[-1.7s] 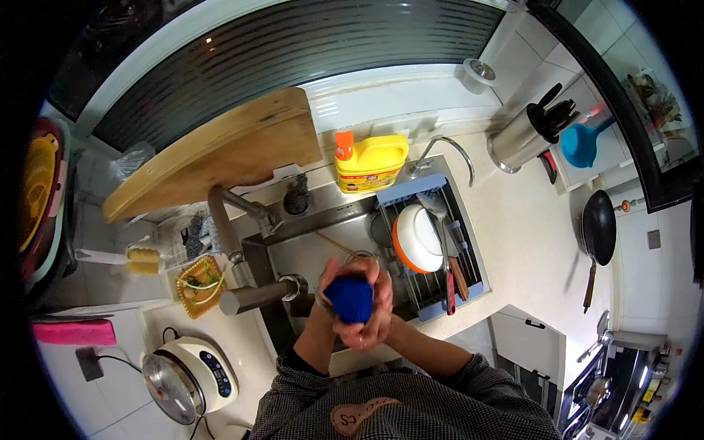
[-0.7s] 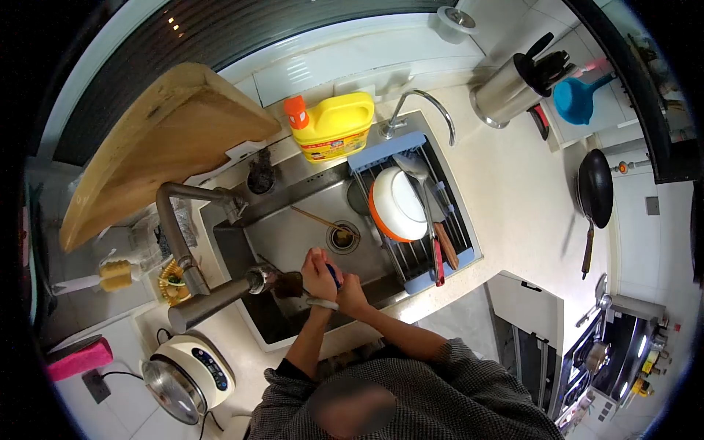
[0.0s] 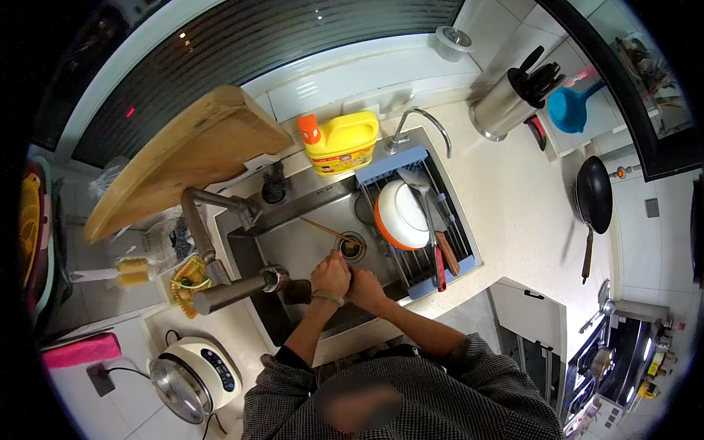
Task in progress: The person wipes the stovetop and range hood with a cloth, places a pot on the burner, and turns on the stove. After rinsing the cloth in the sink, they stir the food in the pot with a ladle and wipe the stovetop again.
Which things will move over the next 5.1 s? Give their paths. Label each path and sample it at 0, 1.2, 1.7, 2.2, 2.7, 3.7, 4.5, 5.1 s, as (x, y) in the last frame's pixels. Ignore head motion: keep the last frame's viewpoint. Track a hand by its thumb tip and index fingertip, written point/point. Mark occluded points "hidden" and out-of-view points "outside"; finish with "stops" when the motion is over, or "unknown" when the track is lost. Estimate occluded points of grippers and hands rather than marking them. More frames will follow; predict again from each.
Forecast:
blue cloth: (349, 282) (359, 289) (341, 287) (376, 294) (383, 324) (532, 384) (587, 386) (586, 351)
left hand: (344, 258)/(336, 260) (359, 255)/(369, 262) (329, 264)/(340, 265) (373, 293)/(365, 275) (377, 335)/(386, 324) (551, 386)/(546, 378) (595, 394)/(598, 388) (591, 335)/(589, 328)
right hand: (340, 297)/(346, 286) (343, 309)/(347, 301) (346, 293)/(352, 285) (360, 311)/(351, 288) (406, 293)/(402, 280) (553, 395)/(554, 378) (587, 401)/(587, 393) (593, 395)/(591, 392)

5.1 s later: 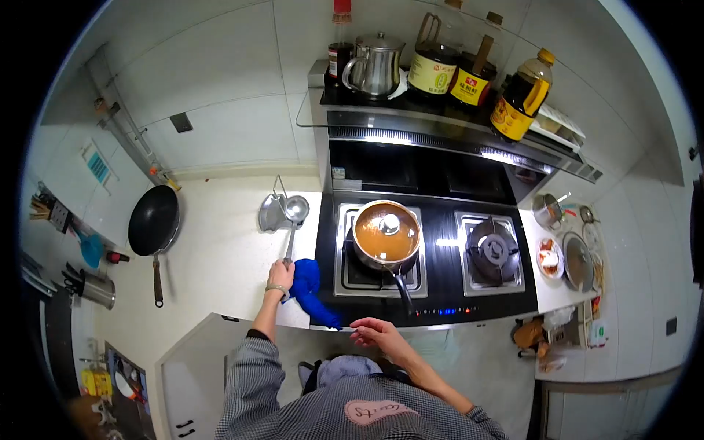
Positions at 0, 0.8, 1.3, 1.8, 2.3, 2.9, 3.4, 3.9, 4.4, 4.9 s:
blue cloth: (310, 295) (310, 295) (310, 295) (310, 295) (310, 295) (310, 295) (310, 295) (307, 288) (319, 271) (332, 198)
steel ladle with wooden handle: (292, 239) (443, 244) (462, 252) (416, 242) (409, 244) (393, 258) (413, 250) (398, 258) (414, 247) (408, 262)
glass pot lid: (386, 231) (391, 231) (389, 211) (324, 211) (241, 213) (274, 203) stops
left hand: (293, 267)/(283, 267) (392, 232)/(388, 216) (378, 208)/(377, 200) (308, 222)/(318, 215) (229, 220)/(234, 217) (261, 197)/(264, 202) (264, 223)/(258, 218) (322, 299)/(313, 279) (323, 283)/(325, 267) (340, 210)/(342, 197)
right hand: (359, 326)/(351, 326) (452, 276)/(439, 273) (473, 283)/(461, 279) (433, 273)/(433, 259) (427, 270)/(425, 258) (418, 281)/(414, 267) (423, 273)/(424, 259) (415, 267)/(412, 271) (428, 276)/(430, 260) (435, 275)/(435, 267)

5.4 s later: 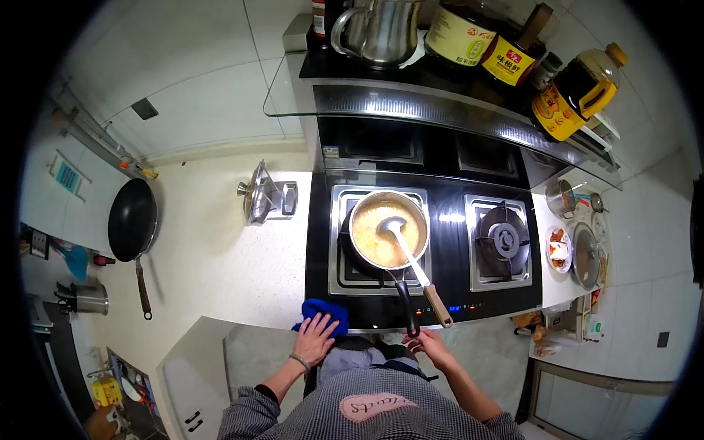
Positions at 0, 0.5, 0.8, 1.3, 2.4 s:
blue cloth: (323, 316) (363, 306) (392, 299) (464, 298) (422, 200)
left hand: (333, 338)/(336, 320) (376, 338)/(380, 316) (396, 343)/(399, 331) (365, 322)/(373, 324) (404, 356)/(407, 354)
right hand: (414, 332)/(404, 332) (416, 337)/(408, 336) (393, 327)/(390, 311) (482, 311)/(483, 298) (429, 201)/(430, 180)

